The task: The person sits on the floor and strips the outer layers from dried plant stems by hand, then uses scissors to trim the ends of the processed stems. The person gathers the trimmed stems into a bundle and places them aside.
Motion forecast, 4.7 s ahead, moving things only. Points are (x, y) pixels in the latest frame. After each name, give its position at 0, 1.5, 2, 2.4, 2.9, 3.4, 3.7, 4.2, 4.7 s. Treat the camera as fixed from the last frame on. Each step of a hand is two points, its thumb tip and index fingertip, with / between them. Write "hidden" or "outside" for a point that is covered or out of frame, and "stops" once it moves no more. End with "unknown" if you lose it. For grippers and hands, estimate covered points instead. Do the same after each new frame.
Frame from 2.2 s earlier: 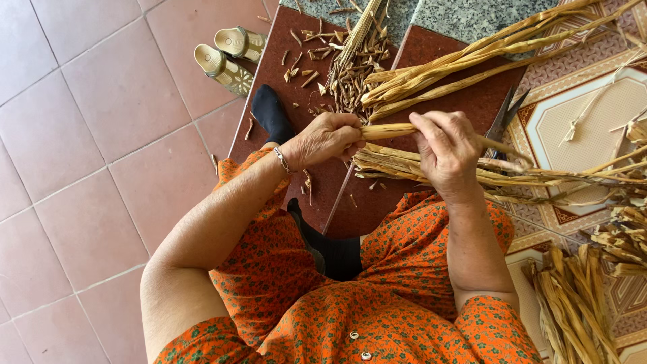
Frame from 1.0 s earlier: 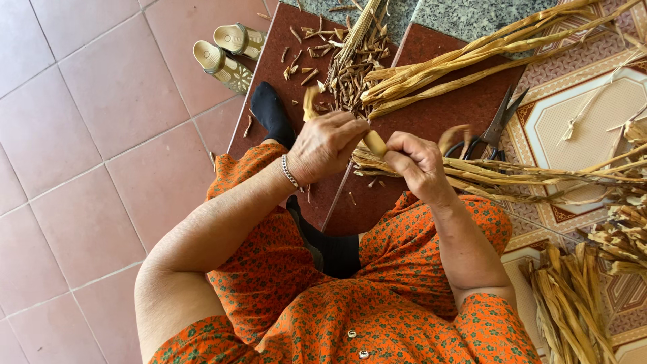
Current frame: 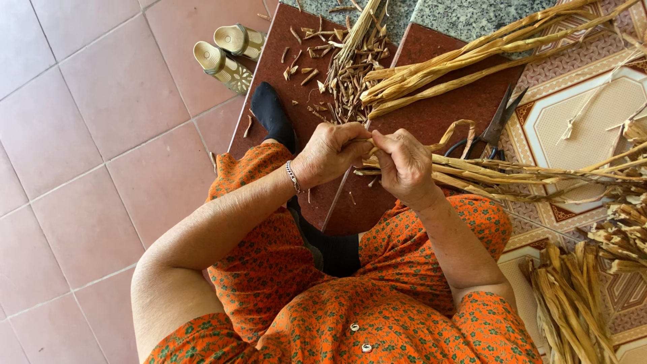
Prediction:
dried plant stem: (372, 145) (518, 68) (497, 82) (508, 93) (439, 59) hidden hidden hidden hidden
dried plant stem: hidden hidden hidden hidden (470, 139) (462, 126) (442, 120) (416, 134) (407, 128)
left hand: (370, 144)/(370, 143) (385, 116)/(382, 118) (412, 141)/(419, 131) (417, 153)/(421, 149) (379, 88)/(381, 80) (361, 116)/(363, 113) (354, 119)/(355, 114) (353, 113)/(368, 108) (365, 123)/(366, 122)
right hand: (373, 143)/(374, 133) (628, 82)/outside (523, 65)/(504, 69) (539, 68)/(525, 67) (414, 141)/(418, 135) (426, 122)/(430, 108) (424, 121)/(425, 112) (413, 127)/(413, 131) (406, 127)/(412, 120)

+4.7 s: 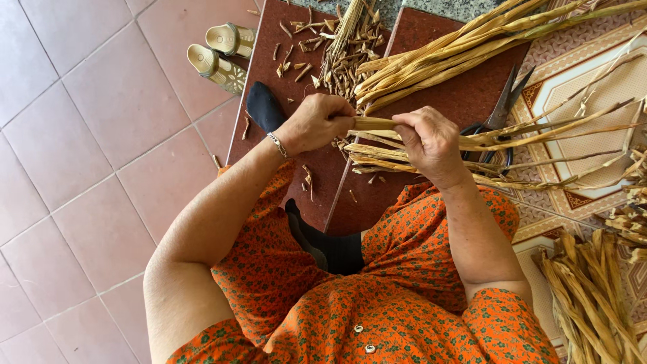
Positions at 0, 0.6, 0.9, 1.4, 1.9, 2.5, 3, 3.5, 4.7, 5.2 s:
left hand: (351, 122)/(352, 121) (361, 128)/(360, 127) (365, 130)/(365, 127) (366, 121)/(364, 118) (380, 131)/(382, 125) (380, 129)/(377, 130) (358, 125)/(361, 122) (358, 118)/(354, 126) (346, 135)/(350, 107) (344, 130)/(344, 139)
right hand: (392, 124)/(397, 117) (401, 122)/(404, 123) (403, 130)/(400, 138) (393, 130)/(392, 131) (379, 144)/(391, 120) (386, 133)/(385, 114) (416, 121)/(407, 111) (392, 127)/(395, 119) (396, 130)/(397, 123) (401, 120)/(402, 109)

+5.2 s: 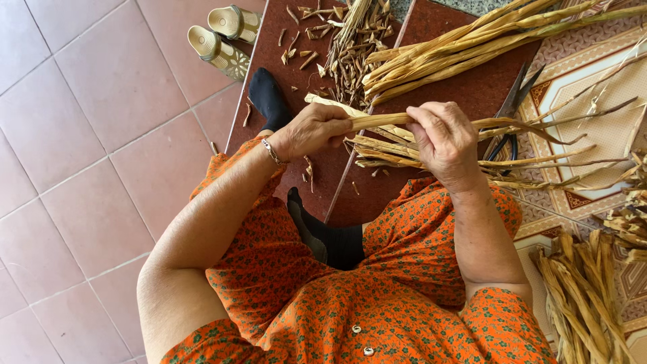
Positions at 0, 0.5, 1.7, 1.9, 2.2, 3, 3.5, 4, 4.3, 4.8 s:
dried plant stem: (404, 118) (386, 129) (379, 129) (380, 129) (380, 132) (386, 135) (451, 100) (482, 37) (456, 45) hidden
dried plant stem: (409, 139) (409, 139) (409, 139) (409, 139) (409, 139) (409, 139) (409, 139) (409, 139) (454, 156) (388, 129)
left hand: (350, 126)/(349, 136) (350, 120)/(351, 114) (372, 121)/(378, 117) (376, 122)/(380, 119) (376, 126)/(378, 125) (361, 137)/(363, 127) (300, 111)/(299, 112) (379, 81)/(383, 66) (356, 78)/(369, 61) (323, 121)/(332, 80)
right hand: (410, 119)/(413, 109) (405, 142)/(405, 126) (383, 139)/(383, 110) (380, 135)/(384, 109) (377, 136)/(381, 116) (392, 133)/(405, 121) (507, 107)/(511, 106) (514, 87)/(514, 83) (387, 140)/(394, 129) (397, 130)/(396, 122)

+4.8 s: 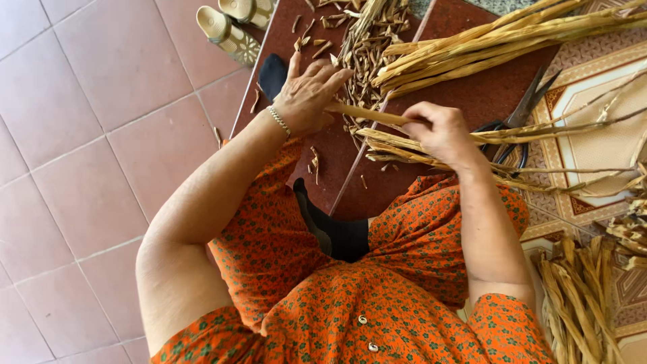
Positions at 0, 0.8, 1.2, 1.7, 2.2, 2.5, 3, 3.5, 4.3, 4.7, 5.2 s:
dried plant stem: (404, 121) (418, 120) (422, 120) (415, 128) (406, 134) (406, 136) (402, 138) (406, 137) (505, 86) (534, 36) (556, 62)
left hand: (334, 113)/(346, 72) (361, 115)/(358, 110) (356, 127)/(353, 135) (361, 120)/(363, 117) (372, 127)/(374, 121) (384, 131)/(386, 124) (385, 132)/(385, 130) (384, 133)/(381, 133) (356, 109)/(350, 109) (402, 87)/(404, 67) (371, 109)/(372, 95)
right hand: (407, 126)/(406, 118) (408, 118)/(413, 115) (410, 119)/(417, 114) (408, 135)/(415, 125) (409, 141)/(406, 149) (395, 153)/(403, 146) (383, 143)/(389, 119) (388, 138)/(392, 130) (520, 101)/(523, 102) (530, 75)/(531, 68) (416, 145)/(421, 140)

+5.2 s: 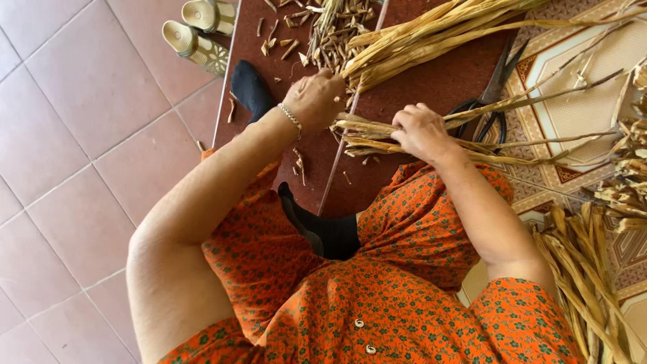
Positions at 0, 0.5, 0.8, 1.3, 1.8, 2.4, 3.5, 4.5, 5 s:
dried plant stem: (440, 136) (410, 114) (401, 115) (420, 111) (418, 116) (390, 116) (379, 129) (377, 130) (429, 106)
left hand: (340, 104)/(339, 90) (345, 114)/(343, 110) (338, 107)/(334, 113) (359, 125)/(362, 121) (353, 125)/(361, 138) (354, 115)/(360, 105) (369, 126)/(372, 120) (372, 126)/(368, 124) (330, 87)/(329, 85)
right hand: (392, 133)/(397, 128) (390, 125)/(388, 105) (394, 117)/(397, 110) (434, 106)/(436, 106) (414, 111)/(411, 104) (403, 132)/(407, 122) (386, 147)/(393, 140) (381, 126)/(379, 126) (445, 117)/(450, 112)

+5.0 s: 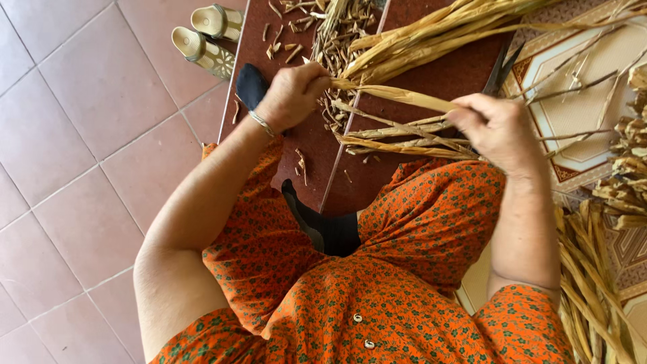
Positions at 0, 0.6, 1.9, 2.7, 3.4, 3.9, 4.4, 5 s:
dried plant stem: (430, 102) (453, 106) (460, 68) (427, 37) hidden hidden hidden hidden
small bunch of thin dried stems: (450, 140) (450, 140) (450, 140) (450, 140) (451, 123) (460, 78) (489, 56) (442, 30)
left hand: (333, 83)/(332, 82) (342, 112)/(352, 104) (361, 112)/(358, 120) (360, 69)/(358, 63) (376, 128)/(377, 120) (407, 126)/(402, 136) (419, 94)/(413, 85) (399, 60)/(400, 60)
right hand: (445, 113)/(450, 108) (381, 135)/(383, 99) (421, 77)/(404, 82) (471, 81)/(468, 82) (514, 93)/(505, 93) (456, 80)/(438, 84) (517, 44)/(499, 38) (474, 25)/(476, 30)

